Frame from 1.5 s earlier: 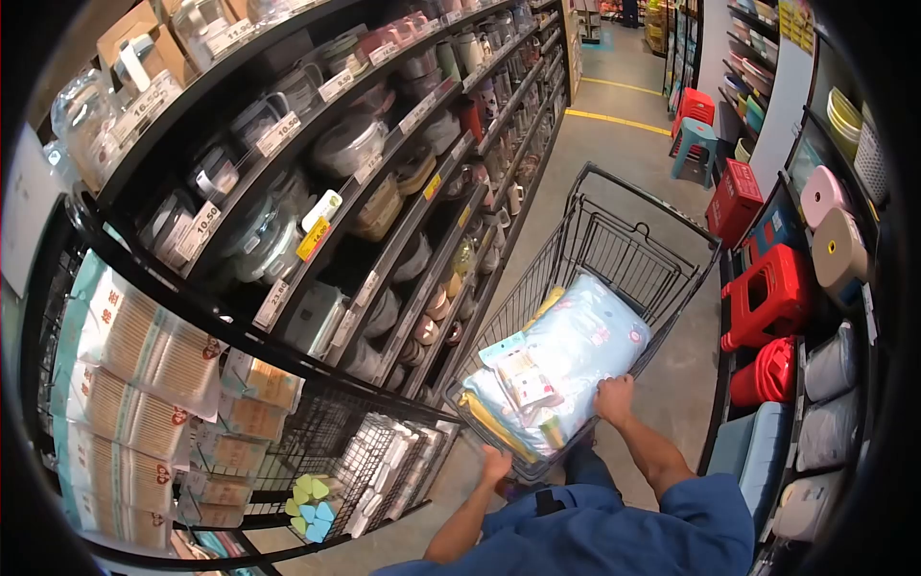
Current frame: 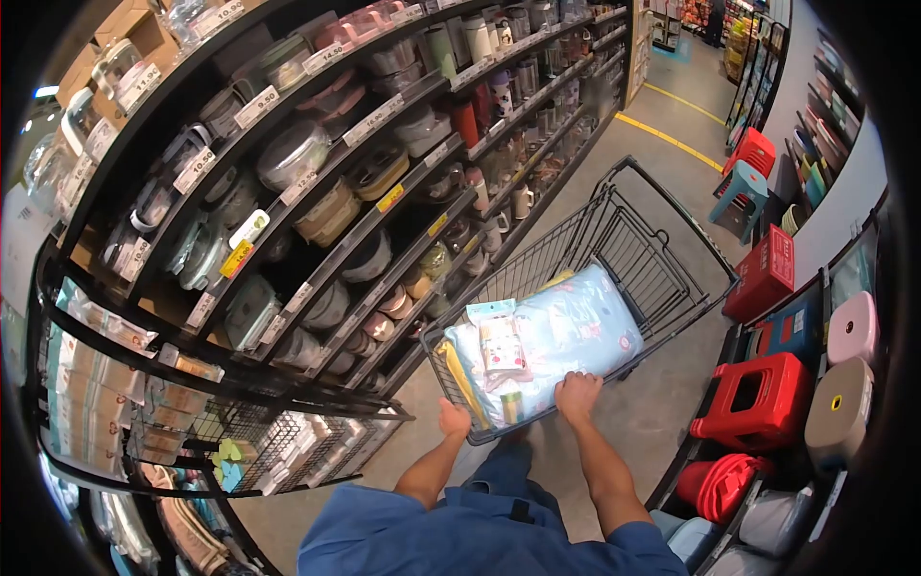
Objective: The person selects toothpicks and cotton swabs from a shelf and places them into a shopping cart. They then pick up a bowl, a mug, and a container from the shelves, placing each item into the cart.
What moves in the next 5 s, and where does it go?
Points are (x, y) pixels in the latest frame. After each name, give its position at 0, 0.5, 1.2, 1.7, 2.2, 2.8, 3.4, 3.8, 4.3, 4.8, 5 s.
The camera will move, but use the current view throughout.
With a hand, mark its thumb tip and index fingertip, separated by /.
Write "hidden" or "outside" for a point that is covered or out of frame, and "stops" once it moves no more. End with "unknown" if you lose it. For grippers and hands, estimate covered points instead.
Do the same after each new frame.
black wire shopping cart: (576, 310) (589, 271) (590, 225) (592, 200) (582, 193) (570, 193) (570, 183) (569, 179) (565, 184) (560, 189) (559, 189)
left hand: (459, 404)/(448, 401) (475, 381)/(463, 376) (498, 344)/(487, 341) (506, 326)/(494, 329) (508, 316)/(501, 321) (505, 306)/(499, 311) (503, 304)/(497, 308) (497, 312)/(496, 320) (498, 319)/(497, 327) (503, 306)/(499, 314) (500, 304)/(493, 313)
right hand: (567, 382)/(571, 382) (581, 349)/(587, 349) (623, 288)/(625, 284) (645, 230)/(650, 229) (639, 215)/(643, 215) (633, 213)/(638, 213) (628, 203)/(633, 204) (623, 197)/(626, 197) (621, 197)/(625, 197) (621, 200)/(624, 200) (615, 197)/(617, 198)

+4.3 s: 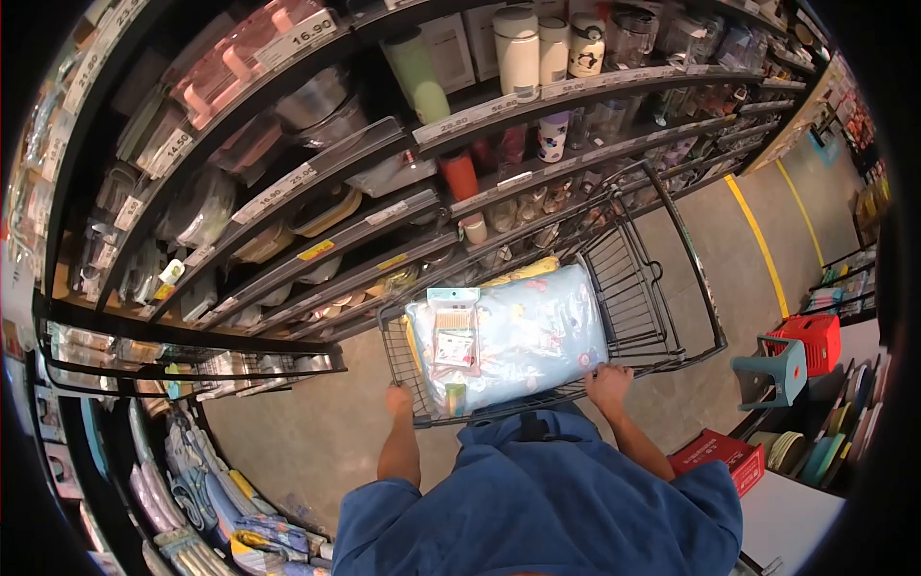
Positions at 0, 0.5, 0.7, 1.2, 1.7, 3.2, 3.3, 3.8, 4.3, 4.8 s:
black wire shopping cart: (544, 314) (531, 318) (529, 317) (512, 329) stops
round clear container: hidden hidden hidden hidden (400, 176) (509, 308) stops
steel bowl with dark-rimmed lid: (314, 98) (314, 98) (314, 98) (314, 98) (314, 98) (314, 98) (314, 98) (317, 111) (393, 300) (502, 373)
left hand: (403, 383)/(401, 386) (406, 383)/(403, 383) (404, 380)/(398, 379) (363, 273)/(354, 264) (357, 188)/(363, 193) (328, 252)/(313, 232) (301, 204)/(277, 181) (292, 130)/(279, 126) (393, 354)/(346, 303) (490, 397)/(480, 364)
right hand: (593, 374)/(602, 373) (594, 372)/(600, 372) (592, 364)/(596, 363) (467, 256)/(466, 235) (393, 174)/(397, 166) (413, 197)/(404, 165) (373, 142)/(372, 102) (338, 109)/(346, 81) (460, 336)/(462, 272) (527, 396)/(538, 366)

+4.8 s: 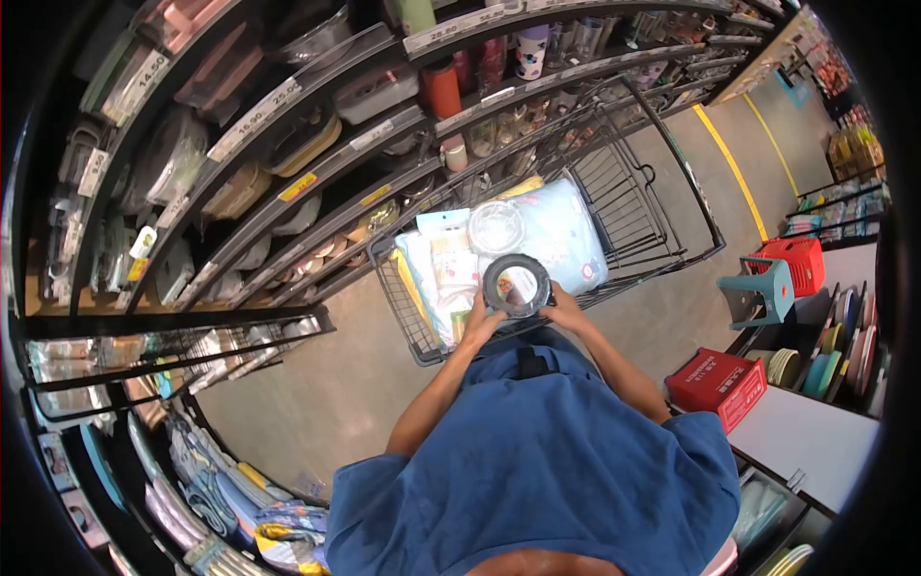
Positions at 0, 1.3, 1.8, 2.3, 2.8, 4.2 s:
black wire shopping cart: (544, 238) (601, 249) (608, 234) (630, 218) (658, 207) (718, 165)
steel bowl with dark-rimmed lid: (515, 285) (740, 159) stops
left hand: (504, 316)/(486, 284) (448, 357)/(430, 359) (474, 356)/(449, 355) (499, 324)/(480, 322) (524, 279)/(514, 288) (641, 199)/(631, 210)
right hand: (541, 310)/(545, 278) (626, 284)/(633, 282) (653, 287)/(653, 282) (674, 274)/(679, 274) (707, 260)/(709, 262) (756, 193)/(756, 196)

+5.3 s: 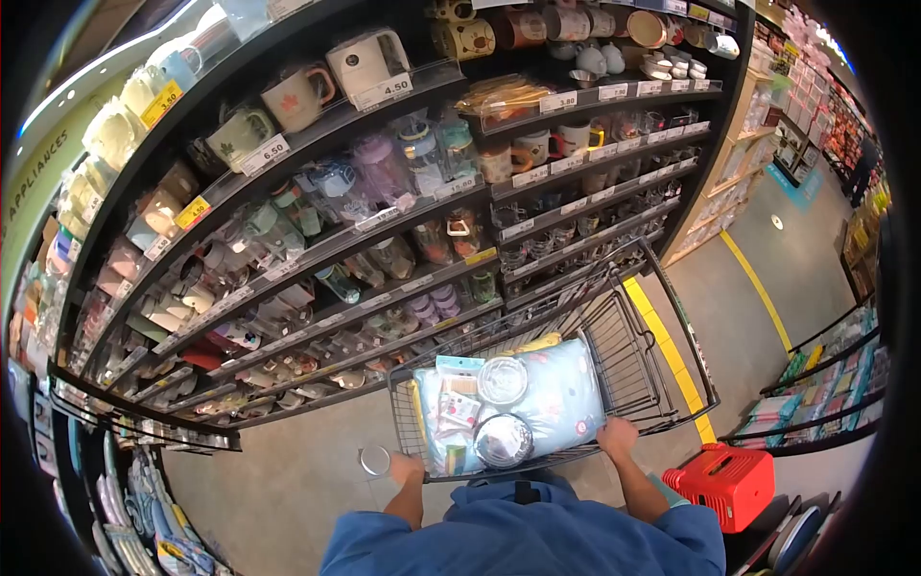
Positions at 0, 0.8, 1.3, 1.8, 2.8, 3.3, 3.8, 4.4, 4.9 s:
black wire shopping cart: (544, 382) (557, 375) stops
cream mug: (368, 66) (368, 66) (368, 66) (368, 66) (338, 55) (384, 147) (579, 337) (638, 306) (638, 306)
left hand: (415, 455)/(399, 454) (433, 447)/(421, 448) (439, 442)/(425, 445) (410, 333)/(384, 321) (349, 66)/(311, 65) (408, 158)/(360, 129) (585, 356)/(566, 331) (535, 391)/(523, 379) (546, 393)/(540, 383)
right hand: (605, 428)/(611, 428) (622, 413)/(630, 414) (627, 404)/(630, 404) (597, 330)/(594, 325) (375, 67)/(380, 43) (438, 166)/(435, 128) (593, 358)/(603, 330) (608, 376)/(613, 356) (625, 376)/(625, 361)

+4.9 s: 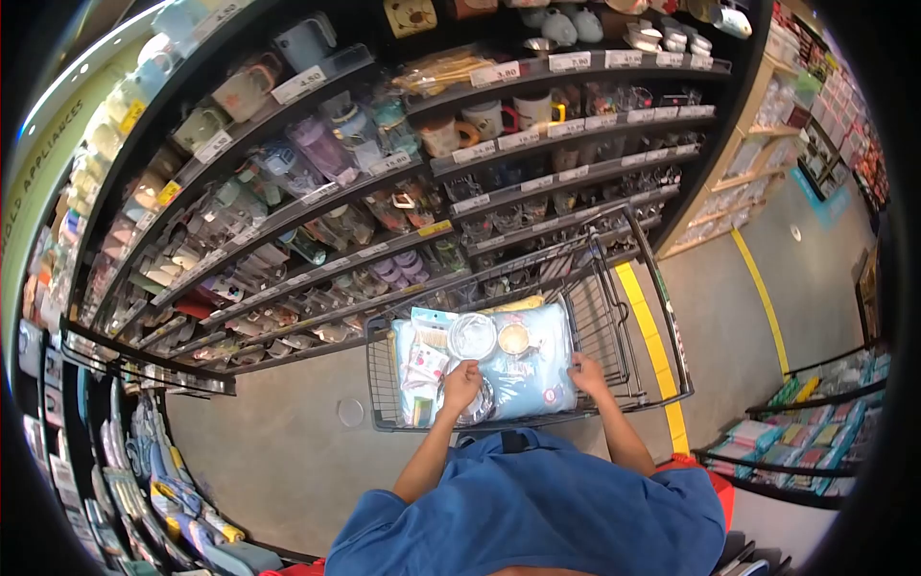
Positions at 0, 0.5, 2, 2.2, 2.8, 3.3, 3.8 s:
black wire shopping cart: (525, 346) (523, 347) (574, 323) stops
left hand: (476, 374)/(473, 363) (389, 397)/(372, 398) (445, 406)/(426, 393) (451, 402)/(431, 391) (418, 219)/(409, 212) (436, 78)/(426, 70) (425, 55)/(423, 52)
right hand: (569, 371)/(575, 355) (583, 393)/(591, 389) (652, 347)/(653, 348) (653, 346)/(655, 347) (551, 134)/(549, 126) (458, 84)/(460, 62) (458, 64)/(458, 55)

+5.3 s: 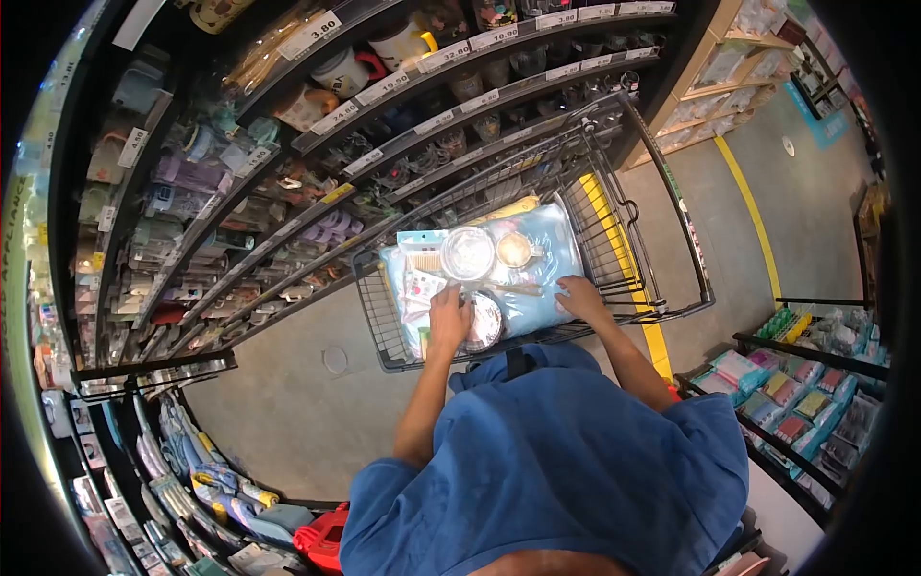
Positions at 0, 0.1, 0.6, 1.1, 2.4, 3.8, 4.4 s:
small steel cup: outside outside outside outside (472, 322) (484, 320) (484, 320)
left hand: (470, 305)/(460, 286) (472, 306)/(463, 288) (380, 143)/(370, 125) outside (455, 335)/(453, 308) outside (612, 561)/(606, 517)
right hand: (557, 298)/(559, 285) (565, 294)/(568, 282) (563, 74)/(560, 59) outside (489, 321)/(485, 310) (570, 317)/(571, 312) (571, 315)/(573, 311)

